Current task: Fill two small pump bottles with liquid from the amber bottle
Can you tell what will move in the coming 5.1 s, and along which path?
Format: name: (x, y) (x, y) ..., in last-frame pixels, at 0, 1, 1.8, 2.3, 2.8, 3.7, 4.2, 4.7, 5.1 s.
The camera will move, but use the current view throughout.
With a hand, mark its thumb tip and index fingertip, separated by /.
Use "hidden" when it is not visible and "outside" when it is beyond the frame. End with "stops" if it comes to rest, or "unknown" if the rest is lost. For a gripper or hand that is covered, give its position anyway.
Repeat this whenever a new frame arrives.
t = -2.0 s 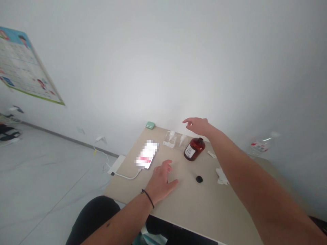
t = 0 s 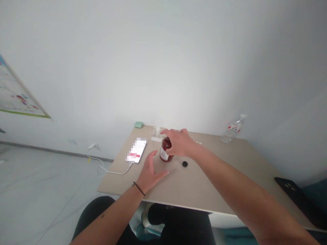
amber bottle with white label: (167, 150) (171, 154) (170, 167) (165, 169) (158, 172) (171, 151) (186, 133) stops
crumpled white tissue: (202, 158) (197, 155) (175, 151) (176, 158) (186, 154) (212, 154) stops
left hand: (165, 170)/(156, 152) (173, 164)/(168, 148) (171, 173)/(175, 162) unknown
right hand: (168, 151)/(161, 134) (196, 153)/(193, 151) (180, 157)/(176, 161) (180, 172)/(174, 173) (191, 163)/(183, 159) (168, 158)/(176, 141) (183, 133)/(191, 125) (181, 134)/(189, 126) (172, 124)/(170, 120)

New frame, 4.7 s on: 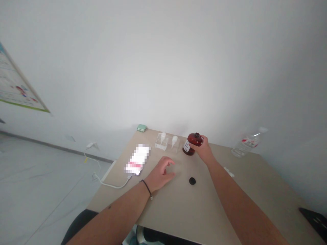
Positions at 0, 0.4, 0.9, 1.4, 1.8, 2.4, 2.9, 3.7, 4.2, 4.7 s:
small clear pump bottle: (175, 144) (175, 144) (174, 146) (173, 165) (175, 168) (174, 169) (176, 173) stops
white pump head with tube: (175, 140) (175, 140) (174, 141) (176, 158) (177, 162) (178, 164) (178, 166) (179, 166) (179, 165) (181, 163)
left hand: (173, 175)/(175, 166) (173, 174)/(174, 166) (172, 172)/(174, 164) (174, 175)/(164, 152) (177, 180)/(172, 158) (177, 181)/(174, 160) stops
right hand: (189, 144)/(198, 136) (180, 132)/(178, 128) (171, 136)/(174, 135) (175, 154)/(175, 156) (180, 168)/(177, 159) (175, 166)/(177, 165) (181, 167)/(177, 156) (182, 165)/(180, 153) (180, 171)/(180, 154) (180, 166)/(180, 161)

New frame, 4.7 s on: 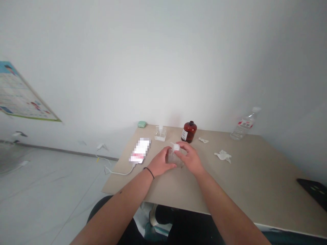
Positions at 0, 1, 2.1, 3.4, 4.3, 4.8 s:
amber bottle with white label: (189, 132) (189, 132) (189, 132) hidden (197, 141) (191, 154)
white pump head with tube: (176, 148) (187, 147) hidden hidden hidden hidden
right hand: (175, 150)/(176, 147) (185, 148)/(187, 147) (204, 147)/(199, 144) unknown

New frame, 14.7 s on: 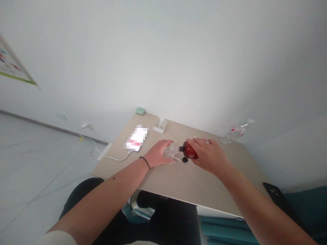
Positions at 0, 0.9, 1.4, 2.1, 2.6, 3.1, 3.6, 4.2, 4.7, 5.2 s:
right hand: (194, 154)/(187, 141) (194, 153)/(187, 141) (194, 153)/(187, 141) (195, 153)/(187, 141) (195, 152)/(187, 141) (195, 151)/(187, 142) (195, 150)/(187, 141) (195, 149)/(187, 142) (193, 147)/(185, 141) (189, 145)/(182, 142)

